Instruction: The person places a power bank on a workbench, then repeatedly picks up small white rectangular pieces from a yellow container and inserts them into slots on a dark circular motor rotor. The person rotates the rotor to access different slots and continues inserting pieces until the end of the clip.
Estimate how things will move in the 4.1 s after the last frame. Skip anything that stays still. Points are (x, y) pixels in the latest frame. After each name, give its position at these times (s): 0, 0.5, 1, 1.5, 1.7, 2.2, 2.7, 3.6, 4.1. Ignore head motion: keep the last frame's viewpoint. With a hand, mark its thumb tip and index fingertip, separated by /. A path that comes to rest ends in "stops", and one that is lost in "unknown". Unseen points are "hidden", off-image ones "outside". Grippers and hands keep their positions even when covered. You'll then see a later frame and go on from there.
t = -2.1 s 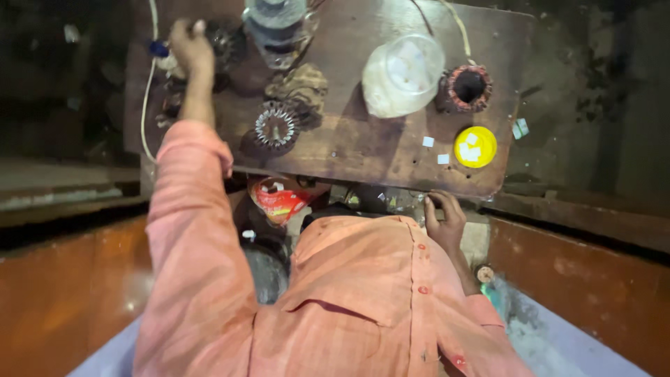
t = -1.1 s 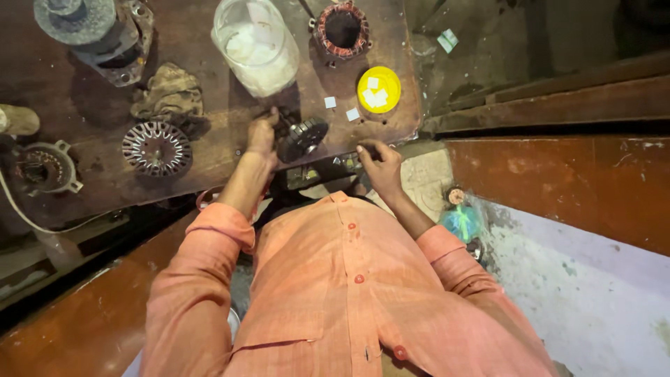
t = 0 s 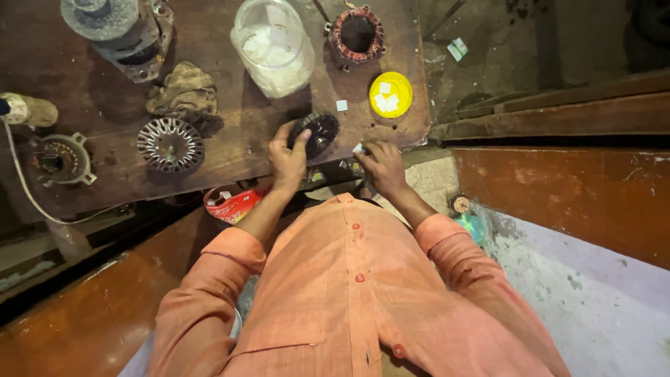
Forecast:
dark slotted motor rotor with shaft: (315, 134) (320, 126) (318, 132) (323, 126) (322, 123) (322, 120) (322, 120) (319, 138) (318, 143)
small white rectangular piece: (358, 149) (322, 133) (330, 114) (332, 122) (321, 124) (347, 110) (320, 120) (351, 78) (351, 78)
left hand: (307, 131)/(300, 122) (317, 125)/(320, 128) (310, 120)/(312, 105) (310, 111)/(316, 110) (312, 107)/(316, 106) (299, 103)/(313, 106) (324, 144)/(311, 121) (312, 161)/(305, 139) (311, 168)/(303, 140)
right hand: (361, 162)/(354, 150) (326, 142)/(331, 127) (335, 121)/(337, 115) (326, 144)/(328, 127) (322, 137)/(322, 129) (346, 125)/(346, 114) (323, 132)/(322, 124) (358, 125)/(358, 116) (330, 163)/(332, 155)

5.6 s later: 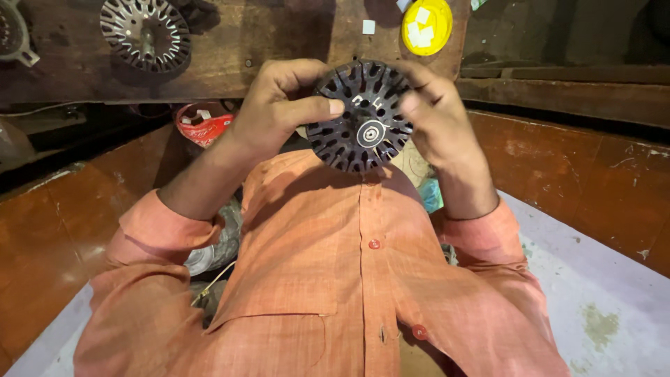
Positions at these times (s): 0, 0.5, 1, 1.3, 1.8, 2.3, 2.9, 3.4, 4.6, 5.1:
dark slotted motor rotor with shaft: (361, 115) (377, 91) (371, 89) (388, 97) (387, 91) (395, 110) (403, 120) (417, 109) (424, 118) (439, 135)
left hand: (336, 110)/(347, 95) (352, 106)/(354, 86) (348, 117)/(341, 90) (358, 129)/(356, 97) (361, 114)/(360, 88) (365, 124)/(366, 106) (382, 133)/(384, 110) (378, 132)/(383, 101) (387, 142)/(392, 109) (395, 152)/(402, 132)
right hand: (405, 100)/(382, 67) (405, 94)/(408, 62) (374, 135)/(408, 103) (380, 127)/(399, 111) (383, 144)/(431, 107) (386, 149)/(430, 124) (445, 118)/(442, 96) (461, 125)/(458, 94) (429, 155)/(462, 97) (489, 185)/(492, 125)

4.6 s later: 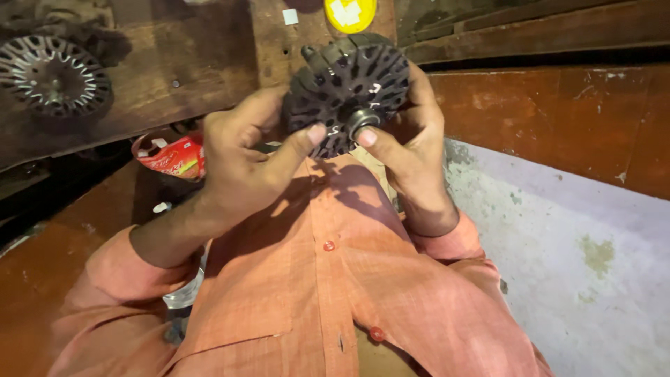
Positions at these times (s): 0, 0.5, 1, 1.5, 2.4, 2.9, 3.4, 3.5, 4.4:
dark slotted motor rotor with shaft: (347, 95) (362, 110) (373, 110) (373, 111) (370, 108) (367, 142) (369, 147) (366, 148) (299, 98)
left hand: (315, 129)/(310, 94) (318, 139)/(322, 116) (326, 146)/(331, 112) (328, 149)/(331, 110) (332, 138)/(332, 90) (359, 169)/(353, 124) (359, 170)/(350, 131) (362, 183)/(355, 129) (297, 106)/(283, 87)
right hand: (361, 133)/(383, 64) (424, 149)/(417, 86) (432, 143)/(425, 83) (429, 145)/(424, 84) (398, 137)/(408, 101) (397, 160)/(409, 126) (394, 154)/(407, 128) (394, 149)/(402, 128) (341, 110)/(359, 68)

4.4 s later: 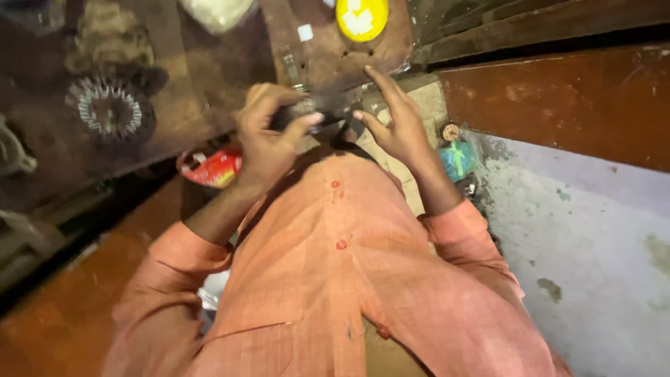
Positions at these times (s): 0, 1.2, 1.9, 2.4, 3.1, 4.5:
dark slotted motor rotor with shaft: (314, 110) (293, 64) (295, 60) (300, 63) (304, 55) (305, 60)
small white rectangular piece: outside outside outside (332, 2) (330, 12) (309, 45)
left hand: (313, 117)/(299, 101) (289, 9)/(268, 7) (287, 43)/(272, 48) (300, 58)/(284, 57) (298, 60)/(290, 49) (288, 50)/(288, 33)
right hand: (359, 117)/(372, 76) (436, 137)/(435, 140) (344, 36)/(340, 20) (339, 13)/outside (332, 18)/outside (314, 54)/(317, 50)

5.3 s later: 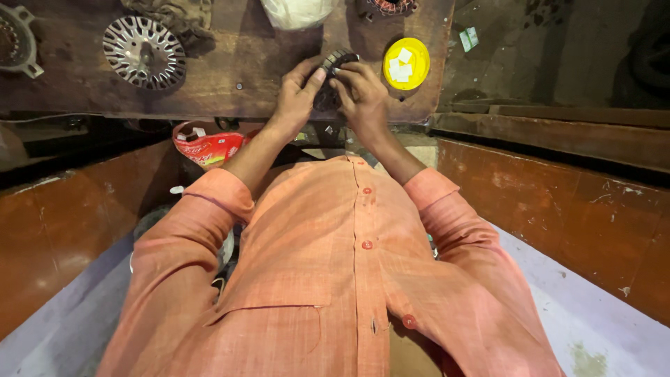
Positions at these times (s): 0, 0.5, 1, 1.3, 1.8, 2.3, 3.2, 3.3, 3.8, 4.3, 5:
small white rectangular piece: (334, 71) (336, 72) (335, 72) (334, 71) (339, 69) (344, 66) (346, 67) (347, 67) (346, 68) hidden hidden
left hand: (323, 71)/(330, 59) (321, 73)/(328, 62) (318, 71)/(324, 59) (329, 78)/(326, 60) (332, 70)/(328, 54) (341, 79)/(338, 55) (345, 83)/(341, 58) (345, 83)/(342, 59) (334, 72)/(327, 43) (346, 88)/(342, 78) (331, 76)/(337, 62)
right hand: (336, 82)/(341, 72) (338, 81)/(340, 69) (336, 80)/(340, 70) (380, 64)/(384, 54) (408, 58)/(407, 41) (404, 60)/(411, 46) (407, 68)/(415, 49) (407, 68)/(414, 50) (413, 67)/(418, 50) (357, 85)/(355, 77) (349, 85)/(355, 82)

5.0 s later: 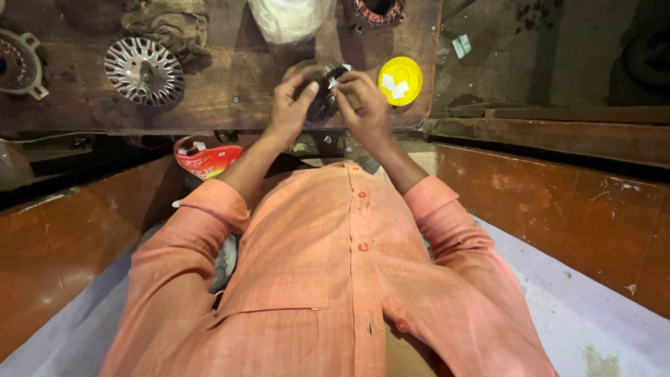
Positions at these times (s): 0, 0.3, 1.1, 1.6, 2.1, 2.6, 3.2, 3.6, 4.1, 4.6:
small white rectangular piece: hidden hidden hidden hidden (398, 93) (382, 85) (325, 108) (324, 93) (319, 89) (326, 83)
left hand: (318, 86)/(323, 73) (314, 84)/(315, 67) (313, 84)/(318, 70) (315, 86)/(319, 74) (321, 86)/(310, 67) (327, 111)/(313, 73) (324, 114)/(320, 106) (308, 89)/(306, 70) (311, 90)/(314, 78) (317, 91)/(318, 78)
right hand: (334, 93)/(340, 91) (328, 98)/(333, 93) (326, 96)/(328, 85) (332, 95)/(337, 83) (396, 91)/(406, 84) (384, 86)/(389, 65) (335, 110)/(332, 106) (326, 100)/(329, 97) (323, 99)/(324, 91) (328, 98)/(327, 88)

